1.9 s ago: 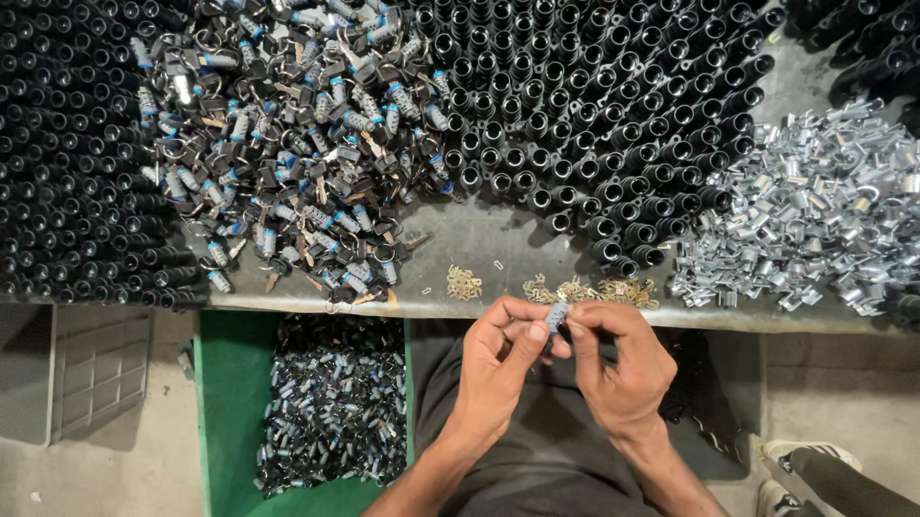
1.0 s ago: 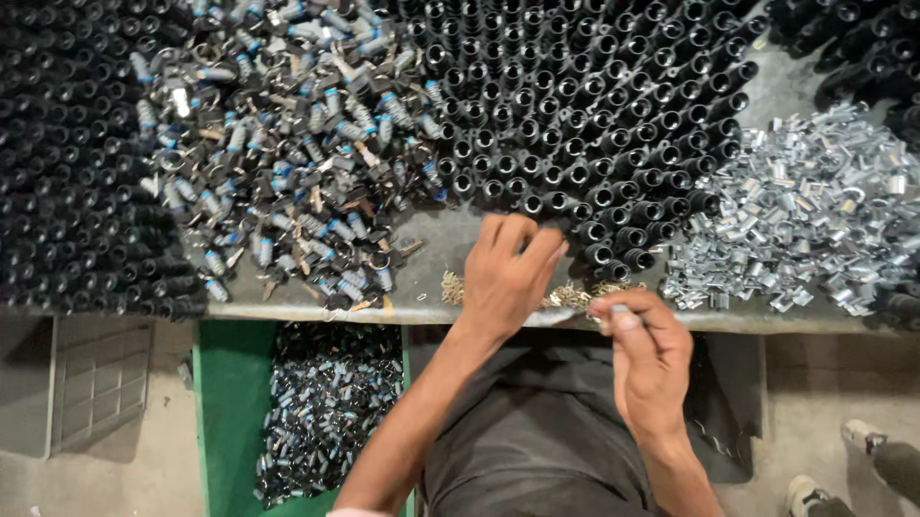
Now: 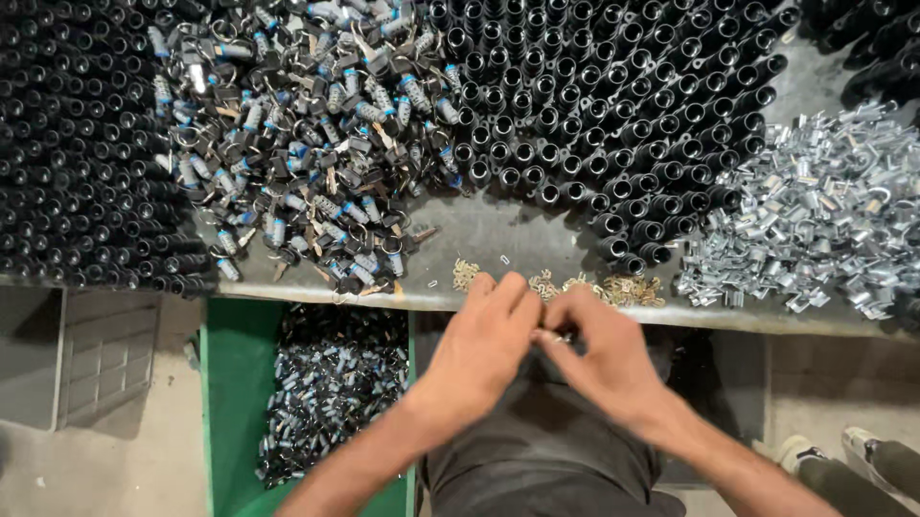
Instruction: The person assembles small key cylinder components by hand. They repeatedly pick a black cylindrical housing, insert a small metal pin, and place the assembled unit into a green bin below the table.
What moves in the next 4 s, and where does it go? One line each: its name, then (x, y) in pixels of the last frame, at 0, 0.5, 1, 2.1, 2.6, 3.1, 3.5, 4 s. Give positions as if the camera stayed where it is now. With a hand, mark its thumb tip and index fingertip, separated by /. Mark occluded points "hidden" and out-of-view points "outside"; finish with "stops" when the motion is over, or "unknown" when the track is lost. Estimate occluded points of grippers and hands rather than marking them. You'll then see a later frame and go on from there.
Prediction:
grey lock cylinder with keys: hidden (392, 259) (425, 295) (515, 309) (530, 314) (529, 318) (551, 337) (563, 325)
left hand: (518, 332)/(535, 311) (416, 263)/(383, 262) (416, 284)/(424, 283) (516, 323)/(510, 309) (523, 331)/(519, 307) (519, 334)/(521, 316) (530, 347)/(513, 309) (554, 352)/(549, 318)
right hand: (546, 340)/(559, 327) (591, 384)/(584, 344) (522, 317)/(523, 301) (530, 315)/(544, 310) (549, 321)/(561, 310) (545, 326)/(554, 315) (568, 336)/(553, 325) (580, 328)/(591, 313)

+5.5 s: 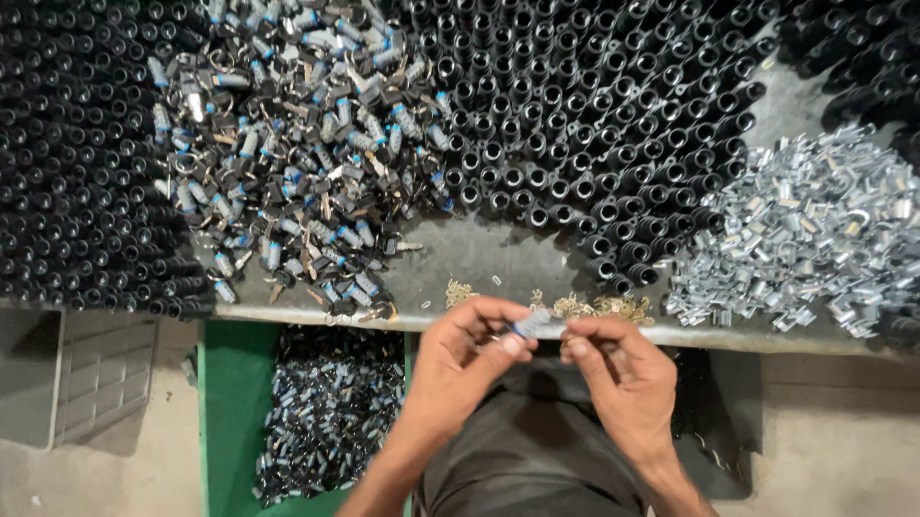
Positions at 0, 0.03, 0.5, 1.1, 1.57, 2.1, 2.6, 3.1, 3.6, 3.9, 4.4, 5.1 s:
grey lock cylinder with keys: hidden hidden hidden hidden (372, 44) (462, 283) (523, 337) (540, 327) (625, 324) (577, 317) (540, 338) (535, 361)
black cylindrical housing: (539, 218) (539, 218) (539, 218) (539, 218) (539, 218) (539, 218) (539, 218) (539, 218) (540, 220) (537, 297) (503, 337) (518, 355)
right hand: (577, 345)/(578, 325) (576, 346)/(575, 329) (538, 390)/(528, 384) (528, 411)/(526, 407) (519, 420)/(520, 416) (549, 363)/(554, 359) (542, 344)/(552, 337) (554, 335)/(566, 328) (628, 328)/(607, 316) (591, 333)/(573, 302) (557, 351)/(552, 336) (532, 365)/(547, 351)

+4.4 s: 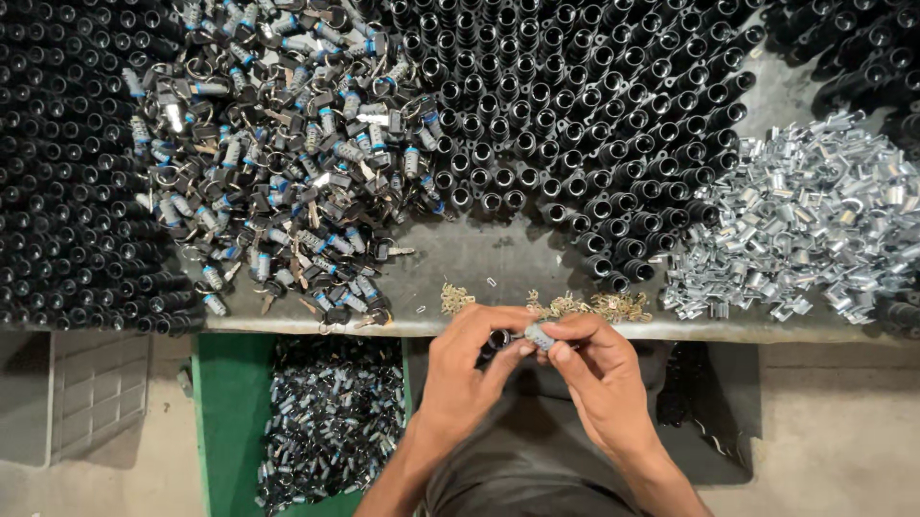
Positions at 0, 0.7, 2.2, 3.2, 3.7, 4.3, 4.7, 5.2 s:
grey lock cylinder with keys: (539, 337) (535, 361) hidden hidden hidden hidden hidden hidden
black cylindrical housing: (502, 339) (518, 355) hidden hidden hidden hidden hidden hidden
grey lock cylinder with keys: hidden hidden (398, 287) (516, 332) (524, 332) (586, 325) (527, 325) (551, 346)
black cylindrical housing: (490, 203) (490, 203) (490, 203) (490, 203) (490, 203) (493, 211) (506, 326) (530, 342)
left hand: (521, 341)/(520, 318) (510, 360)/(530, 328) (403, 294)/(383, 295) (502, 339)/(515, 326) (505, 333)/(521, 326) (508, 227)/(496, 220) (521, 338)/(529, 316) (525, 340)/(538, 322)
right hand: (557, 350)/(551, 334) (533, 365)/(547, 351) (545, 372)/(542, 348) (533, 338)/(551, 336) (541, 335)/(556, 327) (588, 318)/(568, 306) (541, 338)/(537, 316) (541, 347)/(559, 331)

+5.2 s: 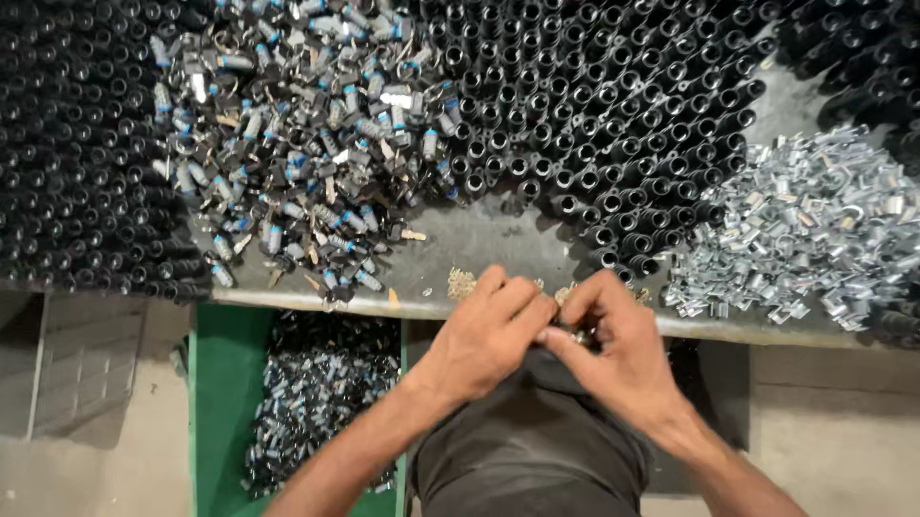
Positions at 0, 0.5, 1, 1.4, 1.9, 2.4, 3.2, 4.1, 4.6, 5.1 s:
grey lock cylinder with keys: (558, 330) (679, 404) hidden hidden hidden hidden hidden hidden hidden hidden
black cylindrical housing: (538, 325) (646, 410) hidden hidden hidden hidden hidden hidden hidden hidden
grey lock cylinder with keys: hidden hidden (365, 281) (499, 311) (545, 310) (550, 286) (530, 325) hidden hidden hidden
black cylindrical housing: (474, 184) (474, 184) (474, 184) (474, 184) (474, 184) (509, 267) (514, 319) hidden hidden hidden
grey lock cylinder with keys: hidden hidden hidden hidden hidden hidden hidden (375, 309) (506, 312) (518, 309)
left hand: (533, 323)/(548, 304) (571, 410)/(593, 360) (368, 282)/(369, 263) (485, 315)/(496, 305) (511, 278)/(507, 272) (501, 270)/(489, 248) (505, 332)/(527, 306) (375, 311)/(394, 292) (489, 314)/(502, 305) (506, 320)/(515, 306)
right hand: (547, 332)/(566, 317) (669, 408)/(665, 382) (512, 329)/(514, 312) (523, 310)/(526, 301) (549, 310)/(531, 299) (566, 300)/(543, 270) (530, 332)/(544, 321) (531, 331)/(523, 307) (539, 315)/(538, 300) (536, 318)/(542, 309)

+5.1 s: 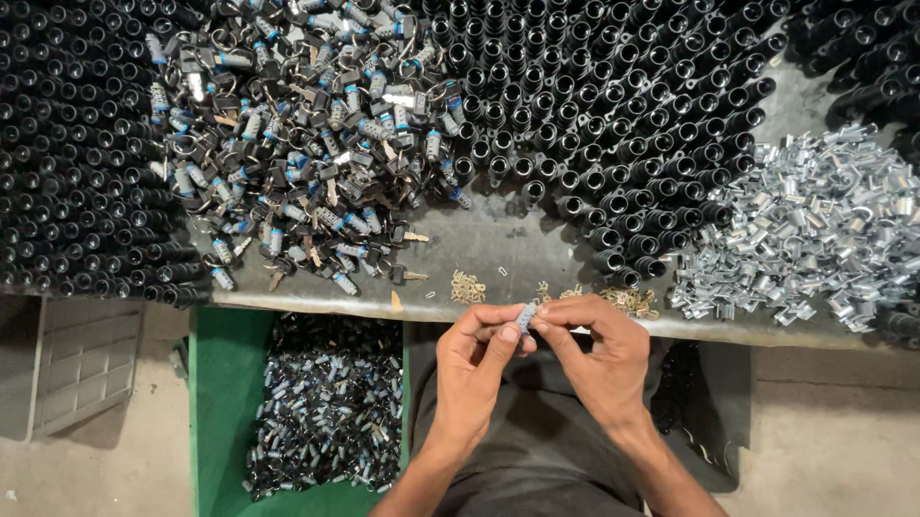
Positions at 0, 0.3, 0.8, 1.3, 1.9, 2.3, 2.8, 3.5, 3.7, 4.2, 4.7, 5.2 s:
grey lock cylinder with keys: (526, 316) (569, 320) (580, 289) (557, 323) (679, 404) hidden hidden hidden hidden hidden hidden hidden
black cylindrical housing: (535, 190) (535, 190) (539, 274) (536, 318) (667, 437) hidden hidden hidden hidden hidden hidden hidden
grey lock cylinder with keys: hidden hidden hidden hidden hidden (355, 238) (423, 300) (523, 323) (601, 324) (587, 296) (572, 322) (687, 404)
black cylindrical housing: (572, 205) (572, 205) (572, 205) (572, 205) (572, 205) (572, 205) (572, 205) (572, 205) (572, 205) (555, 285) (552, 316) hidden
left hand: (514, 327)/(523, 313) (543, 294)/(540, 291) (552, 278)/(546, 259) (542, 331)/(555, 311) (519, 370)/(499, 333) (374, 257)/(345, 242) (420, 296)/(412, 280) (524, 338)/(504, 316) (563, 279)/(548, 260) (556, 297)/(567, 262) (547, 329)/(564, 308) (593, 409)/(586, 354)
right hand: (544, 325)/(551, 316) (571, 320)/(555, 305) (593, 305)/(578, 271) (556, 332)/(581, 317) (654, 412)/(649, 370) (551, 336)/(544, 321) (524, 332)/(526, 324) (533, 332)/(534, 309) (609, 324)/(589, 311) (594, 313)/(581, 283) (561, 328)/(585, 319) (669, 418)/(661, 377)

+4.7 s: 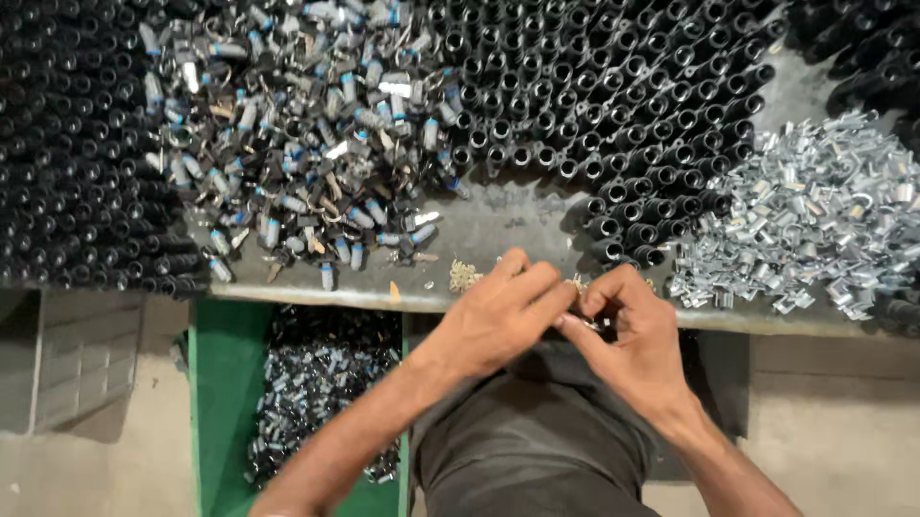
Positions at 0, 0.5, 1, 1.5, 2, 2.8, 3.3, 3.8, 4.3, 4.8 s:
grey lock cylinder with keys: (571, 316) (685, 396) hidden hidden hidden hidden hidden hidden hidden hidden
grey lock cylinder with keys: hidden hidden (420, 265) (503, 299) (516, 298) (563, 286) (553, 319) (663, 390) hidden hidden
black cylindrical housing: (496, 155) (496, 155) (496, 155) (496, 155) (496, 155) (493, 248) (532, 313) (633, 410) hidden hidden
grey lock cylinder with keys: hidden hidden hidden hidden hidden hidden hidden hidden (439, 221) (503, 298)
left hand: (546, 323)/(562, 302) (592, 402)/(585, 347) (428, 267)/(415, 249) (488, 307)/(499, 295) (507, 311)/(511, 295) (501, 247)/(490, 233) (519, 314)/(539, 293) (566, 374)/(559, 316) (443, 228)/(433, 217) (495, 301)/(510, 286)
right hand: (560, 322)/(584, 313) (668, 410)/(659, 370) (525, 328)/(526, 293) (533, 316)/(542, 304) (537, 305)/(545, 293) (564, 298)/(545, 278) (536, 325)/(548, 307) (640, 374)/(636, 365) (528, 327)/(533, 285) (548, 313)/(541, 301)

